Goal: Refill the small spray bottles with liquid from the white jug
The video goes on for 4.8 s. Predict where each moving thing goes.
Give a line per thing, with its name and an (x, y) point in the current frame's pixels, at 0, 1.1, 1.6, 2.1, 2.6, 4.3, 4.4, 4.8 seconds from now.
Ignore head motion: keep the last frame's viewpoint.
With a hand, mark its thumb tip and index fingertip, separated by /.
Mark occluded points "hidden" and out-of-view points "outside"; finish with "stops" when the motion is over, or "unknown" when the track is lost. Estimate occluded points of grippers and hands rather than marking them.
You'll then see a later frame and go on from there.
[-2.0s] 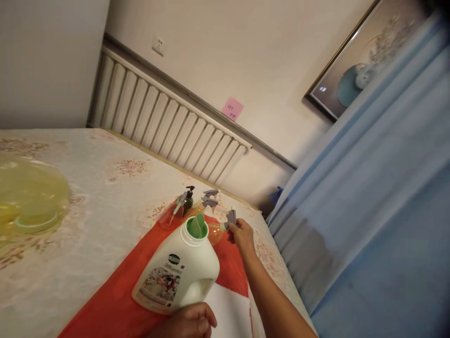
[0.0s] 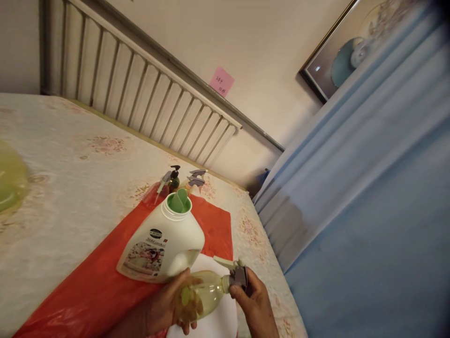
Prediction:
grey trigger spray head: (238, 276) (237, 268) (237, 266) (243, 273) (243, 266) hidden hidden (286, 265)
left hand: (189, 266)/(205, 282) (188, 264)/(201, 280) (193, 275)/(203, 278) (193, 279)/(202, 284) (190, 276)/(202, 282) (188, 269)/(202, 290) stops
right hand: (230, 283)/(230, 280) (228, 278)/(233, 263) (231, 274)/(241, 260) (231, 275)/(241, 258) (227, 271)/(233, 260) unknown

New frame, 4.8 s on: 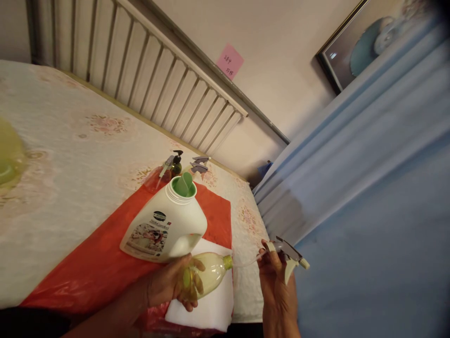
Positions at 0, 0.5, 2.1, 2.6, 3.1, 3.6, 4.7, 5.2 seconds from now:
white detergent jug: (165, 223) (165, 223) (165, 223) (165, 223) (165, 223) (165, 223) (165, 224) (175, 193)
clear yellow spray bottle: (205, 273) (204, 270) hidden (198, 285) (189, 292) (183, 293) (180, 294) (178, 293)
grey trigger spray head: (288, 253) (299, 256) (206, 238) (193, 242) stops
right hand: (270, 247)/(272, 242) (283, 250)/(284, 250) (216, 244)/(214, 232) (216, 273)/(218, 254) (203, 279)/(203, 268) (201, 270)/(199, 262) (187, 231)/(190, 227) (201, 209)/(205, 204)

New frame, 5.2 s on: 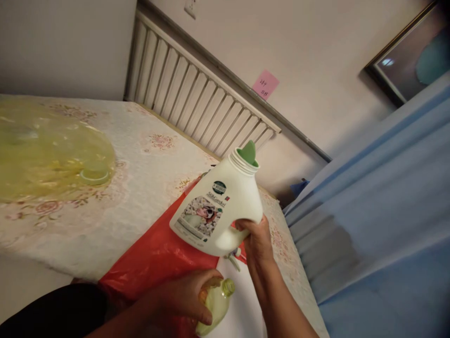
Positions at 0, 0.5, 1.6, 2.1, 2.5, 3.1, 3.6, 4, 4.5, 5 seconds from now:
white detergent jug: (219, 205) (290, 228) (284, 311) (282, 313) (281, 311) (281, 311) (281, 310) stops
clear yellow spray bottle: (214, 304) hidden (210, 259) stops
right hand: (241, 223)/(245, 219) (312, 241)/(318, 241) (300, 305)/(300, 301) (297, 304)/(296, 299) (295, 301)/(294, 297) (293, 298)/(291, 295) (293, 298)/(290, 293) (294, 298)/(291, 293) (293, 297)/(290, 292) (294, 297)/(290, 290)

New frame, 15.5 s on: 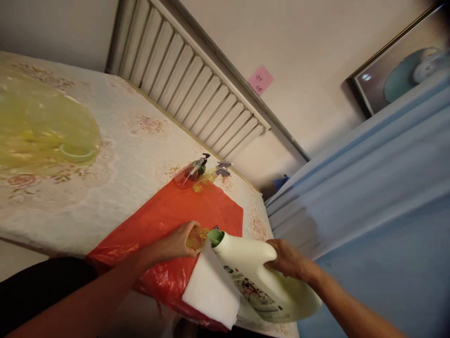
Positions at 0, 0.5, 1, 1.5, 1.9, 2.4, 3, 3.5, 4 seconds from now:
white detergent jug: (262, 274) (261, 274) (257, 278) (252, 242) (232, 198) (200, 192) (194, 191) stops
grey trigger spray head: (217, 226) (217, 226) (217, 226) (217, 226) (217, 226) (217, 226) (217, 226) (225, 232) (249, 236)
right hand: (271, 266)/(265, 260) (271, 266)/(265, 261) (266, 271)/(263, 265) (267, 243)/(265, 239) (247, 206)/(248, 198) (217, 201)/(217, 190) (219, 212)/(221, 202) (224, 236)/(220, 233) (237, 235)/(234, 229)

